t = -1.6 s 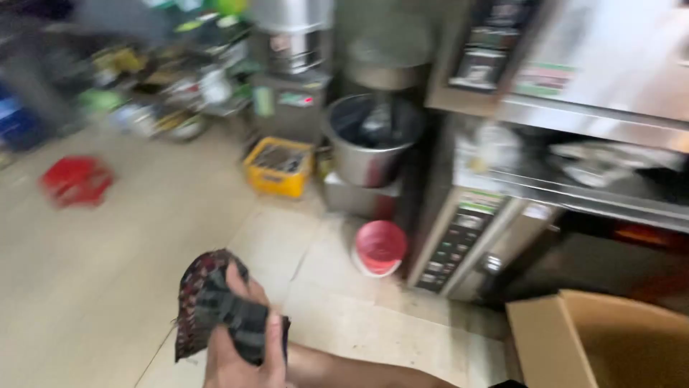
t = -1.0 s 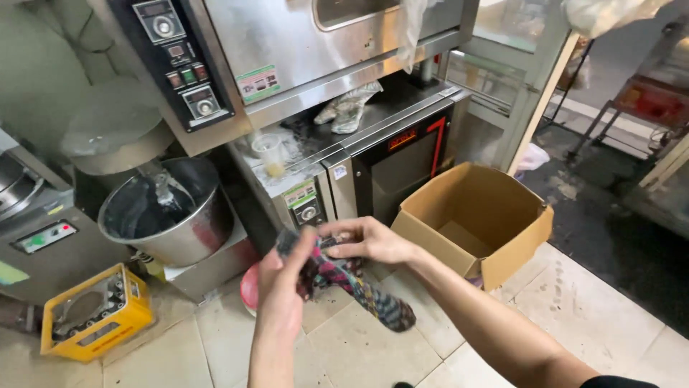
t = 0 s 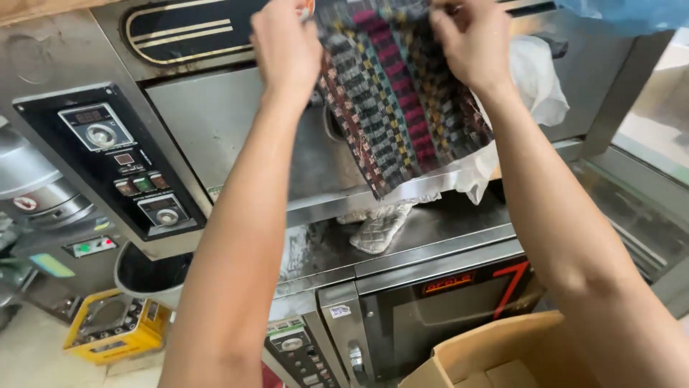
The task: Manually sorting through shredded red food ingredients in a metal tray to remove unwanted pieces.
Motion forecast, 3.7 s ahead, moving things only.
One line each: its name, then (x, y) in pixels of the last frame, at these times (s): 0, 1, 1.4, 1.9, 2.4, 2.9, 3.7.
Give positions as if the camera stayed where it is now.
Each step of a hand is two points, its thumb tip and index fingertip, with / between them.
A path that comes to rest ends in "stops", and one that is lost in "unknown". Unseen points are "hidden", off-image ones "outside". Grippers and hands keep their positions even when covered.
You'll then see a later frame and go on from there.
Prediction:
left hand: (312, 30)/(314, 12) (286, 248)/(276, 237) outside unknown
right hand: (441, 20)/(440, 9) (287, 312)/(273, 312) outside unknown

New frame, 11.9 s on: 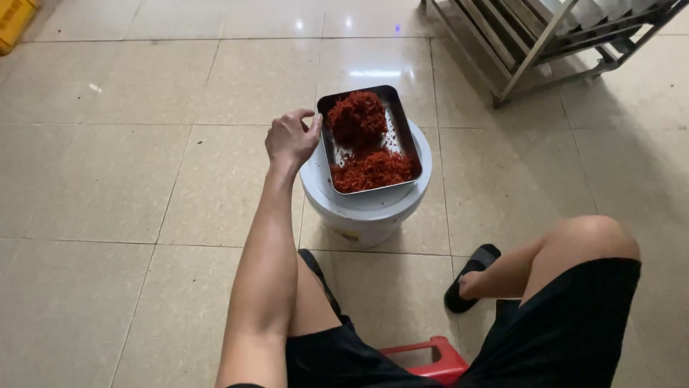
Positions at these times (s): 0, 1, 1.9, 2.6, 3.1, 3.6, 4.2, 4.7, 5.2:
metal tray of red shredded food: (368, 140) (374, 158) (358, 146) stops
small clump of red shreds: hidden hidden hidden (352, 150) (356, 143) (351, 150) (364, 144) (363, 142) (355, 143)
left hand: (316, 118)/(311, 116) (322, 173)/(319, 150) (315, 161)/(315, 153) (347, 134)/(356, 141) (349, 128)/(357, 133) (352, 147)/(357, 142) (361, 149)/(367, 148) (362, 147)/(365, 145) (353, 151)/(355, 149)

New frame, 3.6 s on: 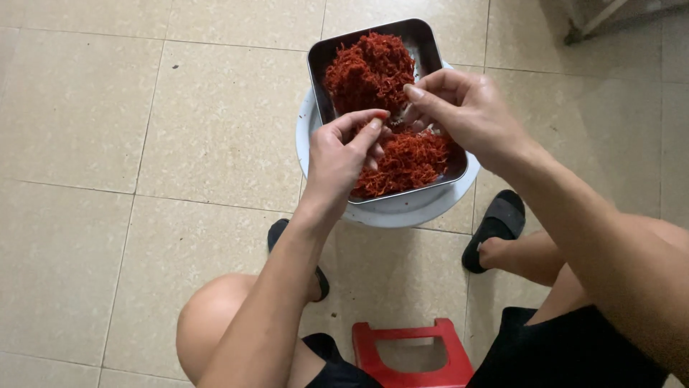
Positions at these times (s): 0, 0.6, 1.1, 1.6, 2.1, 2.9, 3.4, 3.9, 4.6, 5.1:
small clump of red shreds: (377, 127) (398, 121) (397, 119) (384, 119) (389, 121) (391, 119) (393, 118) (390, 125) (387, 134) (399, 121)
left hand: (380, 123)/(387, 114) (393, 130)/(400, 127) (395, 130)/(399, 123) (380, 131)/(383, 126) (383, 133)/(389, 128) (386, 129)/(391, 125) (390, 132)/(391, 127) (372, 129)/(373, 127) (385, 135)/(384, 97) (400, 131)/(404, 121)
right hand: (409, 97)/(408, 99) (409, 118)/(407, 114) (408, 118)/(406, 114) (413, 105)/(419, 109) (410, 112)/(410, 112) (404, 127)/(397, 118) (404, 127)/(400, 123) (415, 127)/(415, 118) (400, 124)/(401, 118) (401, 113)/(412, 115)

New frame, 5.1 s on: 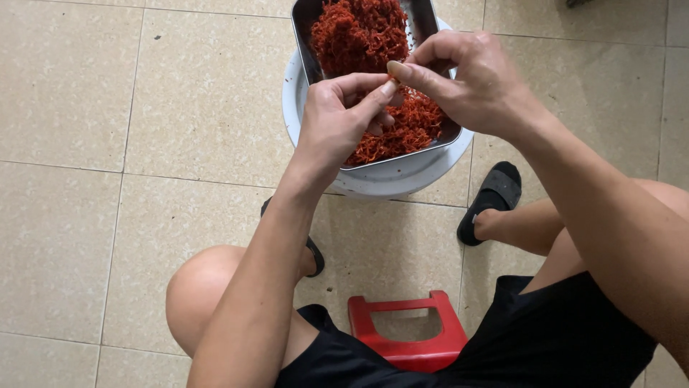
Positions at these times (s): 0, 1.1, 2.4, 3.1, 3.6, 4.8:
small clump of red shreds: (393, 82) (368, 106) (391, 74) stops
left hand: (394, 91)/(398, 82) (359, 78)/(384, 65) (377, 87)/(387, 87) (382, 93)/(391, 85) (389, 89)/(388, 77) (385, 106)/(385, 82)
right hand: (395, 73)/(406, 77) (384, 101)/(384, 91) (404, 63)/(411, 66) (402, 85)/(401, 79) (400, 83)/(398, 83) (410, 73)/(411, 71)

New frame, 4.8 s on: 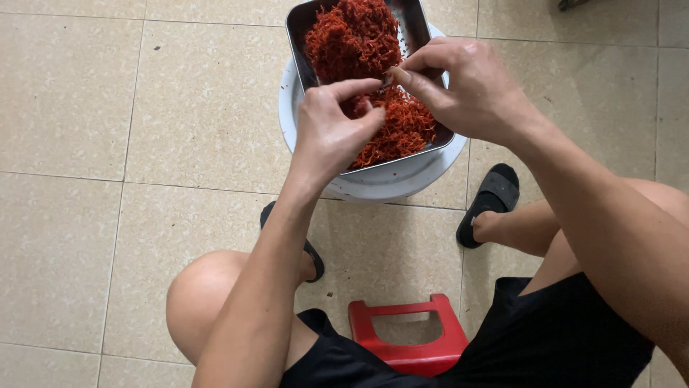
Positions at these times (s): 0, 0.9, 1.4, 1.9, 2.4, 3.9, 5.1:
small clump of red shreds: (383, 82) (377, 92) (374, 98) (387, 76) (385, 75) (384, 78) (359, 78)
left hand: (378, 111)/(377, 87) (367, 115)/(377, 115) (366, 99)/(379, 69) (368, 87)/(380, 79) (377, 90)/(384, 85) (381, 95)/(384, 86) (349, 84)/(352, 69)
right hand: (401, 78)/(403, 76) (412, 89)/(405, 80) (388, 97)/(386, 90) (403, 78)/(402, 72) (404, 69)/(407, 66) (390, 88)/(387, 81) (403, 70)/(408, 69)

